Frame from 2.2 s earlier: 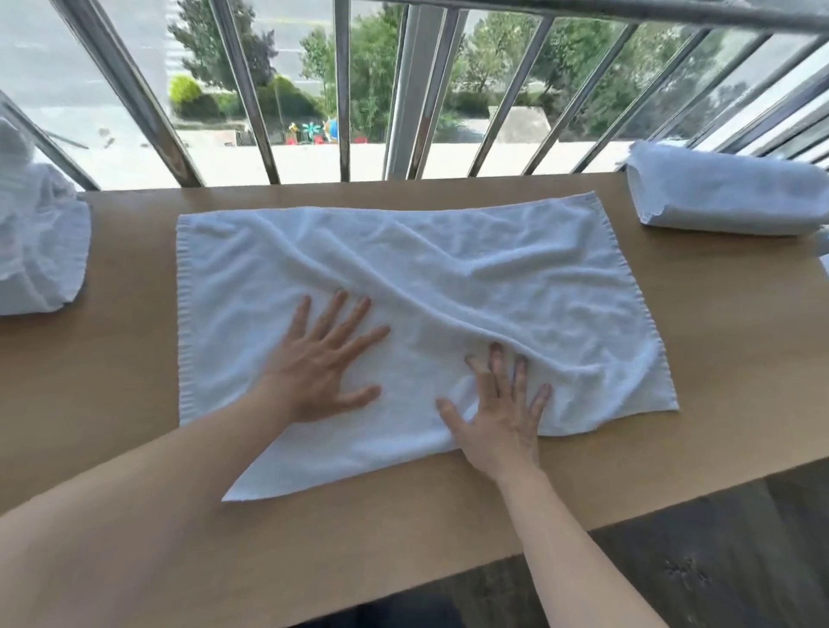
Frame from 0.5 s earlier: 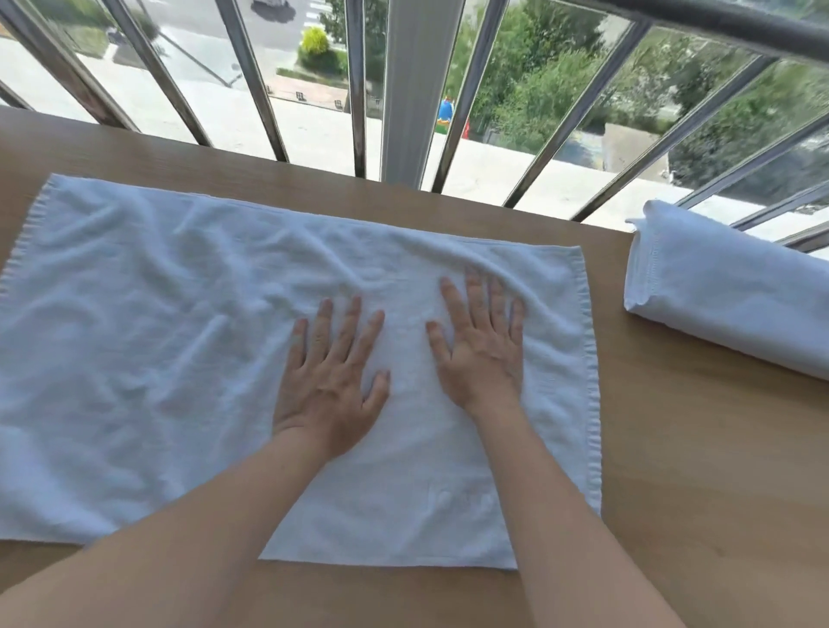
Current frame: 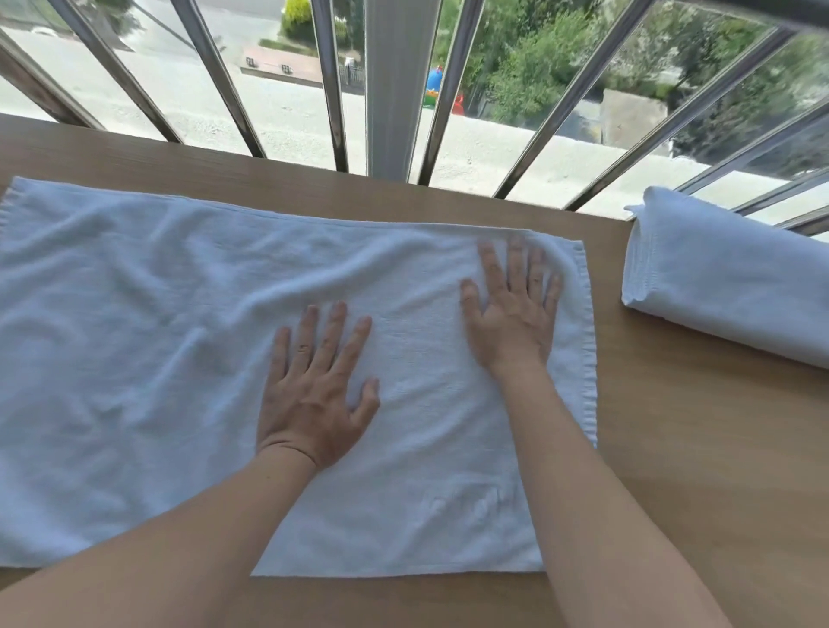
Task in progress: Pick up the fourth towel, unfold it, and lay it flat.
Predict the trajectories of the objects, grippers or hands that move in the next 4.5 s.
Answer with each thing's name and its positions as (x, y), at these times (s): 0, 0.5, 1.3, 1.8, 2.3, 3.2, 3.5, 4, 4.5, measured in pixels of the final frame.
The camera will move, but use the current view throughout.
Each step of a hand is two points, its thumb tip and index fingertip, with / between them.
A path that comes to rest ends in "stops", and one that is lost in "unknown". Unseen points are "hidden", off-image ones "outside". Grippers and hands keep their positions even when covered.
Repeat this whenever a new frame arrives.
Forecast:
white towel with embossed lettering: (291, 375) (280, 373) (279, 394) (284, 379) (280, 371) (278, 375) (264, 369) (265, 381) (259, 379)
left hand: (367, 379)/(358, 317) (367, 379)/(357, 316) (353, 383)/(351, 334) (191, 392)/(208, 335) (131, 242)/(134, 189) (74, 237)/(70, 182) (77, 281)/(70, 224) (15, 414)/(10, 346) (270, 403)/(285, 348)
right hand: (472, 283)/(492, 242) (455, 395)/(474, 346) (465, 484)/(514, 440) (230, 397)/(286, 355) (232, 398)/(290, 353) (216, 396)/(290, 352) (214, 396)/(288, 351) (216, 395)/(287, 355) (326, 361)/(345, 321)

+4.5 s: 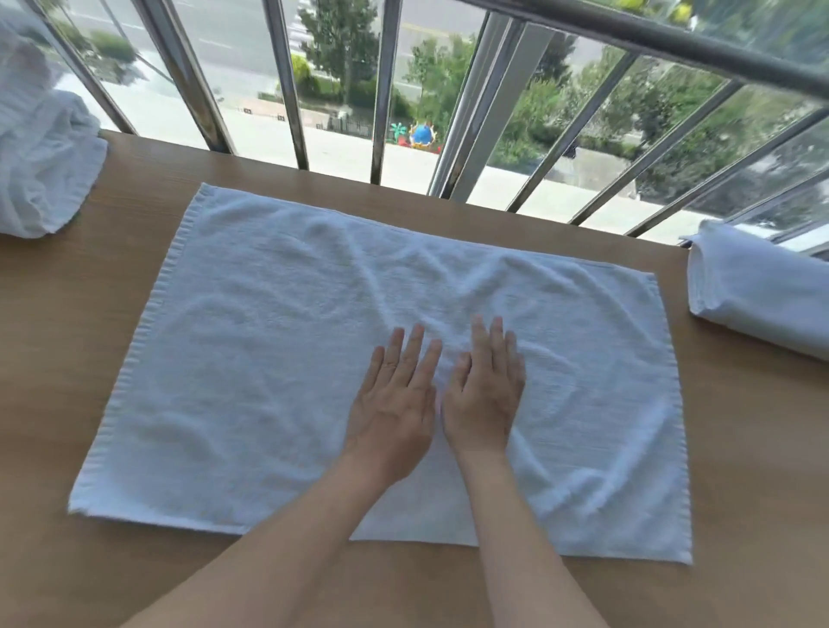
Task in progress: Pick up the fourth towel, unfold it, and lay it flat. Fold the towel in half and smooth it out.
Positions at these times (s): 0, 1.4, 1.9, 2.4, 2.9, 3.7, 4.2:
white towel with embossed lettering: (408, 369) (432, 379) (436, 380) (488, 372) (542, 374) (487, 387) (379, 387)
left hand: (427, 387)/(430, 342) (562, 425)/(553, 373) (565, 424)/(556, 371) (651, 339)/(661, 311) (678, 323)/(669, 319) (579, 311)/(585, 304) (399, 241)/(392, 225)
right hand: (467, 354)/(479, 320) (581, 325)/(587, 288) (645, 324)/(665, 296) (707, 510)/(710, 500) (705, 511)/(702, 523) (616, 449)/(603, 452) (376, 432)/(399, 452)

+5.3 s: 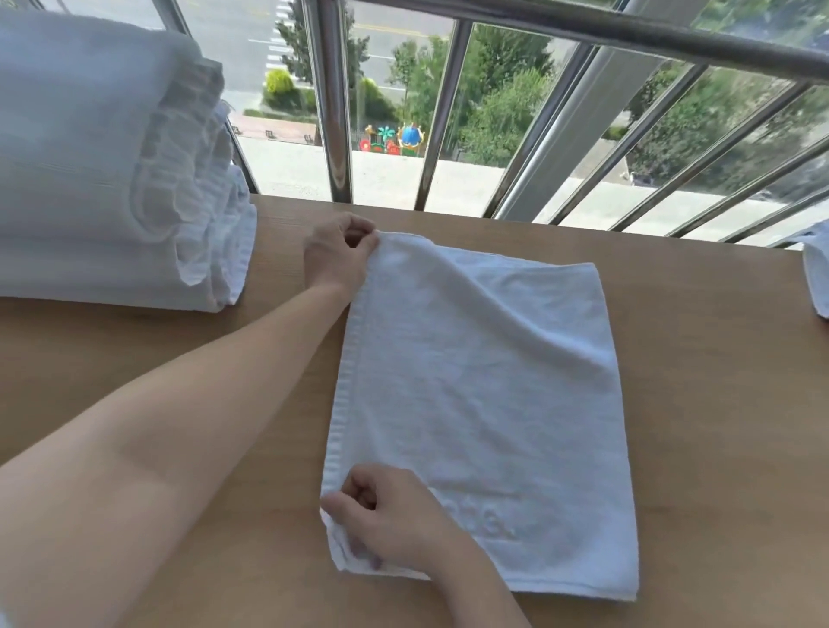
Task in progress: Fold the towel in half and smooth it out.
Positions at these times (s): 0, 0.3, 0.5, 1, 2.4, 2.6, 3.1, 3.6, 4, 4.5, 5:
white towel with embossed lettering: (479, 401) (482, 398) (485, 398) (493, 439) (477, 382) (472, 385) (474, 404) (475, 400) (469, 395) (467, 400) (483, 405)
left hand: (375, 234)/(372, 228) (383, 330)/(360, 297) (375, 436)/(350, 392) (419, 448)/(407, 398) (479, 406)/(457, 347) (481, 406)/(459, 347) (483, 436)/(464, 375) (480, 434)/(463, 372) (480, 435)/(462, 373) (486, 429)/(465, 368) (431, 466)/(430, 406)
right hand: (325, 498)/(347, 515) (426, 433)/(416, 415) (434, 438)/(428, 396) (454, 396)/(474, 357) (605, 416)/(624, 396) (633, 442)/(636, 417) (518, 397)/(514, 350) (555, 321)/(568, 279) (555, 294)/(566, 260) (605, 443)/(632, 403) (457, 449)/(488, 399)

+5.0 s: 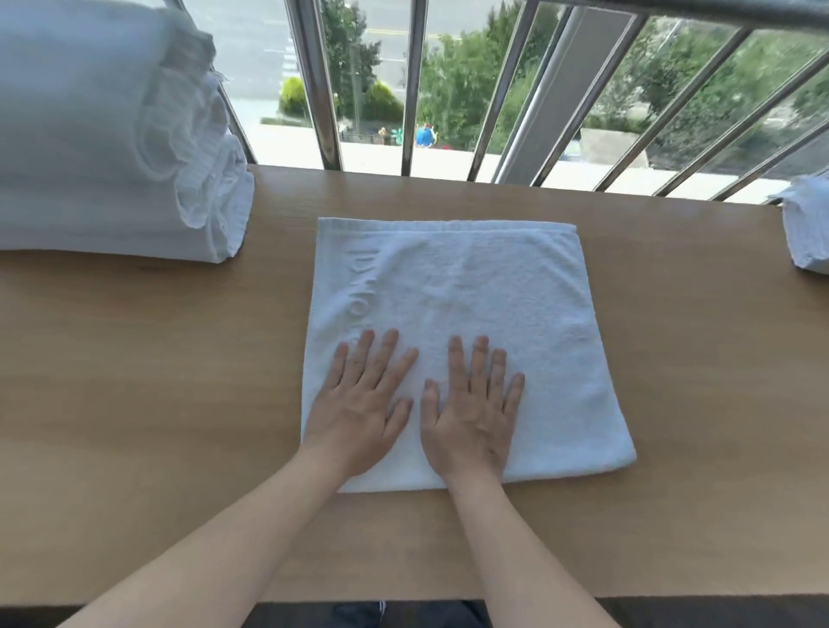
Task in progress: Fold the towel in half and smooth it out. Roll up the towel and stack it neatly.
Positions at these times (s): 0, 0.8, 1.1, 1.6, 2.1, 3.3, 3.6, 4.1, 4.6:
white towel with embossed lettering: (456, 343) (456, 339) (452, 341) (455, 361) (457, 376) (462, 293) (454, 285) (462, 276) (462, 282)
left hand: (408, 396)/(408, 345) (400, 303)/(387, 261) (396, 402)/(391, 356) (383, 430)/(394, 391) (316, 503)/(321, 469) (319, 225)/(321, 229) (321, 235)/(318, 238) (440, 264)/(427, 230) (386, 247)/(351, 220)
right hand: (433, 383)/(462, 340) (433, 386)/(464, 340) (437, 382)/(462, 337) (492, 450)/(520, 407) (571, 511)/(579, 460) (595, 217)/(596, 231) (567, 213)/(569, 227) (455, 262)/(454, 228) (527, 247)/(544, 219)

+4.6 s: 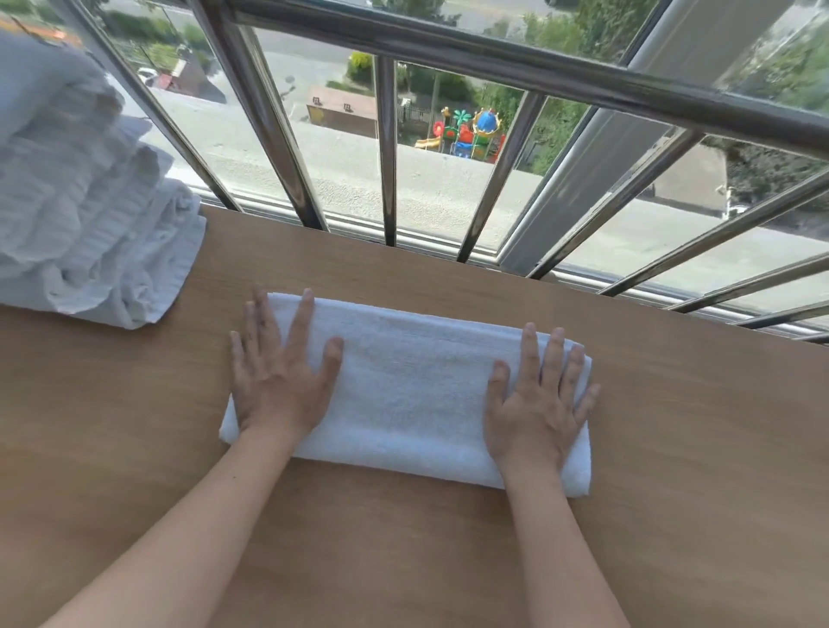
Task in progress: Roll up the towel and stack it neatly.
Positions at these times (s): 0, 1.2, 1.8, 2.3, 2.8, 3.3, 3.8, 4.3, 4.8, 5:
white towel with embossed lettering: (414, 392) outside outside outside outside outside outside outside outside outside
right hand: (504, 364)/(535, 328) outside outside/(37, 39) outside outside outside outside outside (141, 453)/(218, 376) outside/(447, 584)

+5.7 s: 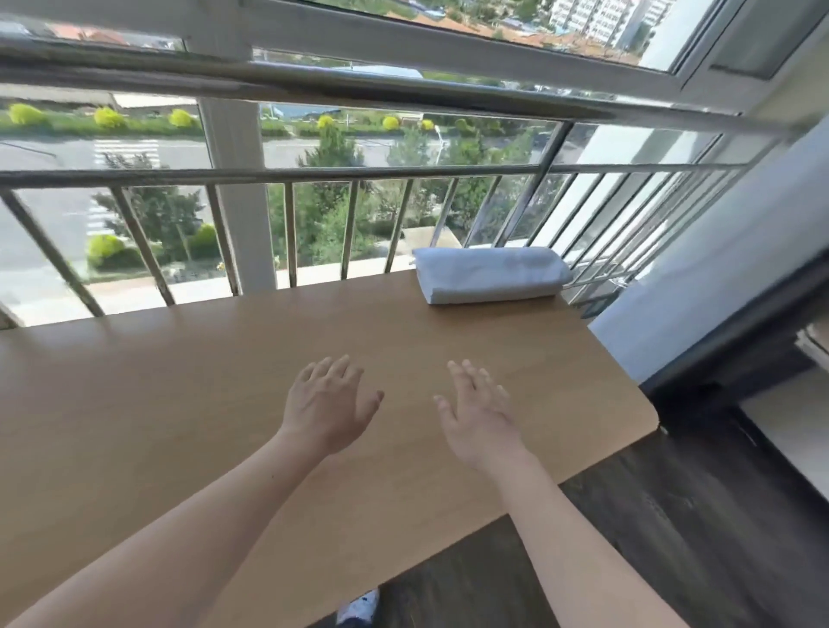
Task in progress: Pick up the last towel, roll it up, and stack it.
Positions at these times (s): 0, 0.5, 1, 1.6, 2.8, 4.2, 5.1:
plain white towel: (492, 272) (492, 272) (499, 266) (499, 259) (436, 386) outside outside
left hand: (378, 391)/(359, 372) (474, 310)/(452, 303) (506, 290)/(491, 269) (485, 274)/(476, 270) (408, 399)/(357, 401) unknown
right hand: (442, 390)/(454, 358) (522, 320)/(529, 301) (515, 294)/(516, 266) (521, 263)/(522, 264) (455, 352)/(492, 342) outside outside

